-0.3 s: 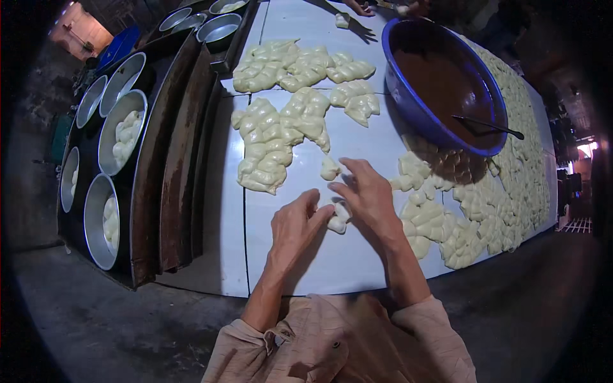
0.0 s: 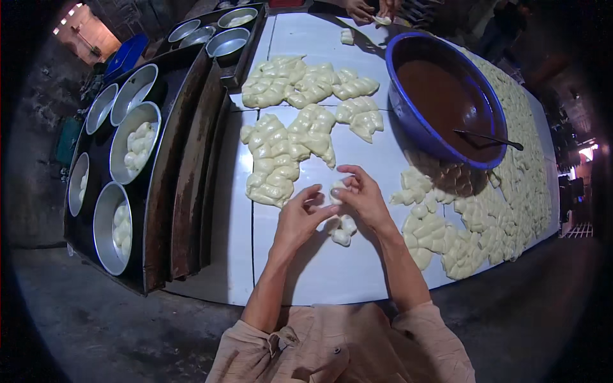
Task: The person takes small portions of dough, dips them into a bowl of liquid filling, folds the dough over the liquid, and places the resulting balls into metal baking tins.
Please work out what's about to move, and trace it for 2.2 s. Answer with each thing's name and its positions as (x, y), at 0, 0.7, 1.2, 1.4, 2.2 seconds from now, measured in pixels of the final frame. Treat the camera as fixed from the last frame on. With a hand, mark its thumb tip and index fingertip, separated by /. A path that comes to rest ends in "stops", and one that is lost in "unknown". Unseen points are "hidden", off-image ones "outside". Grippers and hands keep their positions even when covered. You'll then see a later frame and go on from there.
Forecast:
small pale dough portion: (337, 191) (391, 205) (452, 131) (429, 140) (409, 171)
left hand: (333, 204)/(319, 188) (407, 219)/(382, 164) (366, 191)/(362, 176) (364, 204)/(361, 192) (391, 173)/(400, 171)
right hand: (336, 190)/(335, 173) (400, 196)/(394, 186) (454, 121)/(451, 122) (429, 139)/(429, 135) (419, 153)/(415, 148)

